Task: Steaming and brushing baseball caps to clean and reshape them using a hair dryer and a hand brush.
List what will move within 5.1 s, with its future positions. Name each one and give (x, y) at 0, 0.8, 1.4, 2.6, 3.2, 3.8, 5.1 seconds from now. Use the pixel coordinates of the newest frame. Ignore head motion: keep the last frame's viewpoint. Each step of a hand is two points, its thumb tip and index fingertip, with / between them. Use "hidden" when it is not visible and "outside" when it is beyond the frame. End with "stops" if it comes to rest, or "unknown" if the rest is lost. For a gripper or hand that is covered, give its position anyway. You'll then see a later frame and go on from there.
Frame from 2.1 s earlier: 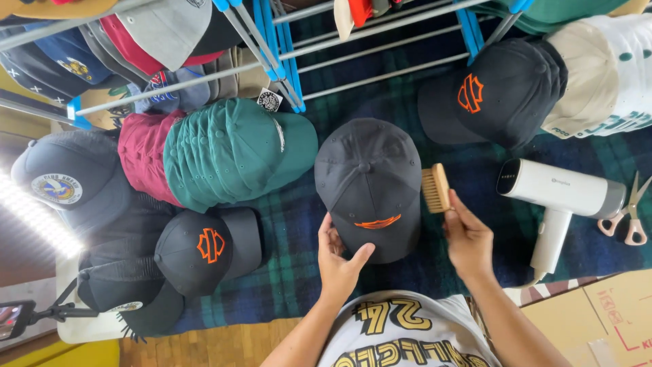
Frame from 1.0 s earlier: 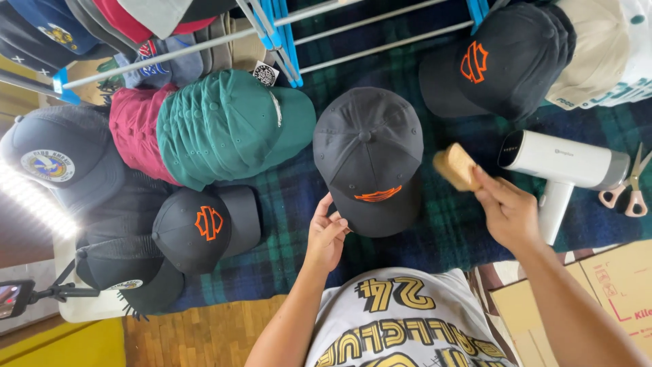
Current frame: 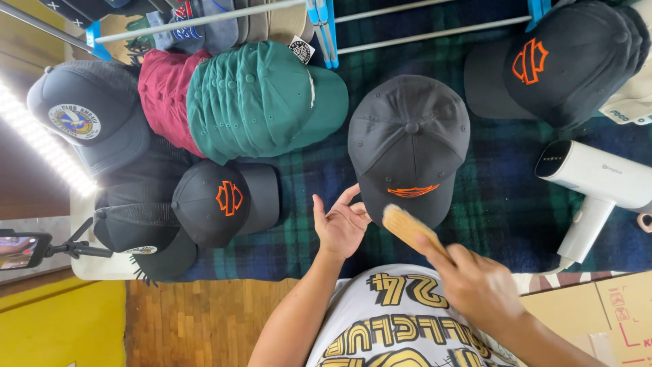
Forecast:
wooden hand brush: (423, 239) (505, 204) (477, 159) (441, 77) (463, 181) (490, 165) (490, 165)
white hair-dryer-style steamer: (601, 183) (601, 183) (601, 183) (601, 183) (601, 183) (615, 181) (486, 244)
left hand: (316, 195)/(362, 185) (332, 201)/(366, 191) (373, 210)/(369, 199) (373, 207)/(374, 199) (369, 210)/(366, 202) (370, 208)/(369, 199) (356, 100)/(381, 85)
right hand: (457, 261)/(419, 236) (513, 221)/(513, 206) (484, 174)/(490, 146) (454, 78)/(437, 67) (469, 195)/(473, 172) (582, 205)/(605, 210) (470, 270)/(501, 235)

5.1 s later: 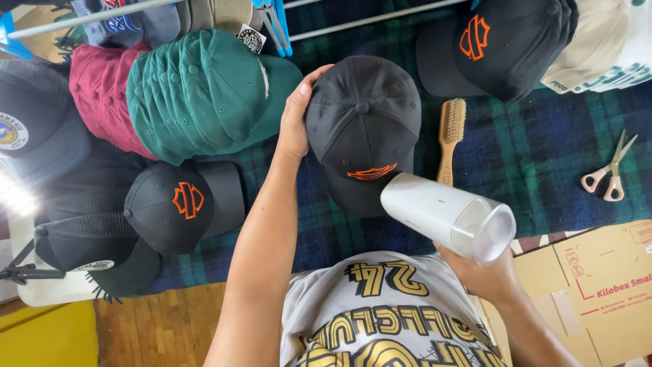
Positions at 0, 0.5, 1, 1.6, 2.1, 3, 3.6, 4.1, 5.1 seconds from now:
white hair-dryer-style steamer: (448, 218) (446, 215) (455, 202) (308, 225) (392, 232) (333, 234) (400, 232) (481, 180) (496, 41)
right hand: (438, 246)/(465, 210) (431, 245)/(453, 208) (446, 235)/(470, 199) (341, 259)/(356, 232) (424, 274)/(432, 239) (374, 263)/(372, 231) (429, 270)/(440, 236) (450, 215)/(443, 229) (492, 106)/(492, 100)

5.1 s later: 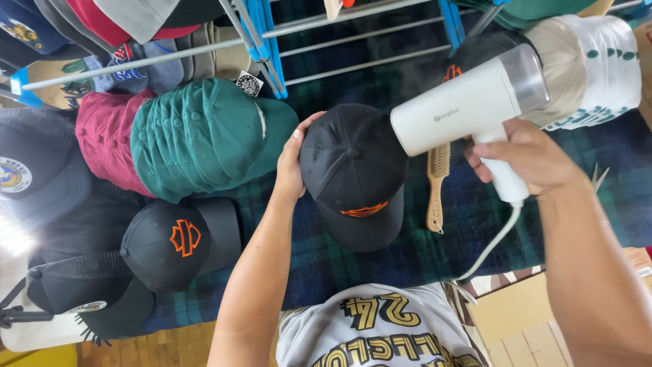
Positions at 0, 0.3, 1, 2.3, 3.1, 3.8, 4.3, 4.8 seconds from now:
white hair-dryer-style steamer: (472, 107) (457, 96) (448, 111) (309, 66) (286, 75) (444, 74) (460, 176) (437, 246)
left hand: (300, 129)/(324, 115) (300, 129)/(324, 115) (300, 130)/(322, 112) (320, 224)/(301, 172) (332, 222)/(302, 173) (338, 221)/(309, 174) (341, 219)/(307, 172) (292, 213)/(301, 188)
right hand: (475, 151)/(474, 145) (461, 147)/(483, 162) (455, 141)/(446, 145) (360, 96)/(364, 87) (337, 93)/(365, 90) (456, 106)/(449, 108) (455, 210)/(447, 204) (435, 282)/(456, 244)

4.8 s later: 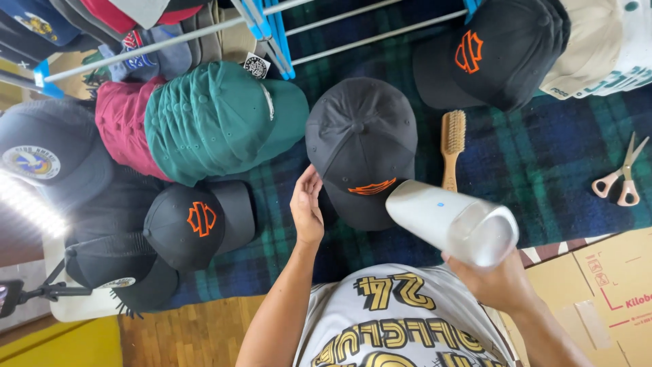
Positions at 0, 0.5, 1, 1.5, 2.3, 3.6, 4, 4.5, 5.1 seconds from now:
white hair-dryer-style steamer: (451, 222) (318, 241) (360, 253) (463, 209) (453, 224) (484, 106) (396, 50) (477, 68) (472, 87)
left hand: (301, 192)/(311, 167) (258, 199)/(294, 171) (276, 196)/(306, 172) (330, 202)/(328, 172) (332, 205)/(328, 177) (329, 205)/(330, 176) (328, 206)/(327, 177) (327, 205)/(329, 176) (332, 205)/(331, 181)
right hand: (449, 259)/(472, 219) (341, 275)/(353, 243) (386, 287)/(393, 249) (460, 241)/(455, 260) (444, 260)/(452, 245) (496, 149)/(482, 160) (421, 91)/(416, 77) (499, 84)/(474, 107) (493, 105)/(468, 125)

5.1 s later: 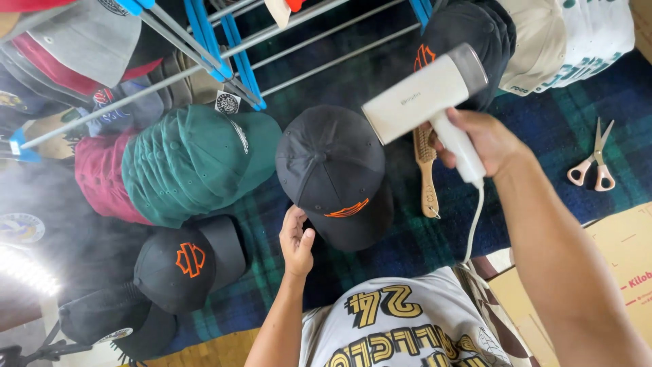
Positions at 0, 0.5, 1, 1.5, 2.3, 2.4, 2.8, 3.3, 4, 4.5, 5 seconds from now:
white hair-dryer-style steamer: (428, 97) (373, 56) (304, 91) (206, 140) (350, 92) (363, 88) (410, 72) (446, 139) (522, 154) (523, 149) (526, 150)
left hand: (311, 227)/(309, 203) (308, 231)/(307, 201) (305, 232)/(304, 201) (305, 232)/(305, 201) (311, 230)/(307, 199) (311, 230)/(307, 200) (312, 229)/(310, 200) (313, 228)/(311, 204) (308, 230)/(304, 204) (316, 227)/(310, 206) (322, 230)/(317, 213)
right hand: (449, 111)/(431, 132) (405, 53)/(396, 63) unknown

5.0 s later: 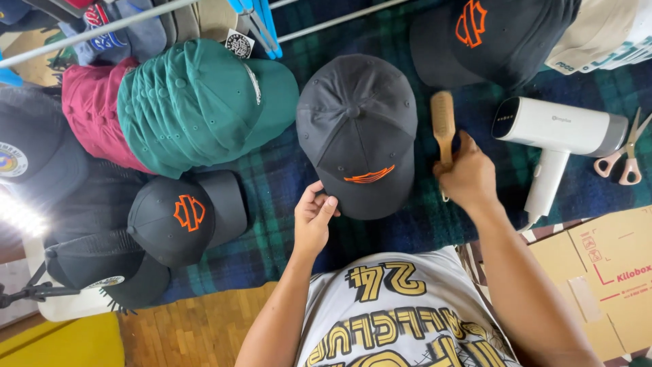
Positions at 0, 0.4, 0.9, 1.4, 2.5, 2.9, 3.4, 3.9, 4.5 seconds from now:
wooden hand brush: (444, 140) (427, 183) (409, 203) (326, 206) (414, 76) (393, 37) (358, 32) (327, 39) (284, 60)
left hand: (333, 199)/(329, 180) (333, 198)/(330, 181) (325, 197)/(329, 183) (273, 197)/(317, 174) (347, 205)/(343, 189) (345, 206)/(343, 190) (344, 205)/(337, 182) (344, 206)/(335, 181) (338, 204)/(334, 180)
right hand: (441, 168)/(461, 136) (432, 203)/(440, 175) (429, 213)/(426, 191) (361, 222)/(332, 208) (442, 75)/(421, 61) (411, 36)/(391, 39) (369, 26)/(360, 38) (339, 29)/(335, 45) (317, 41)/(305, 55)

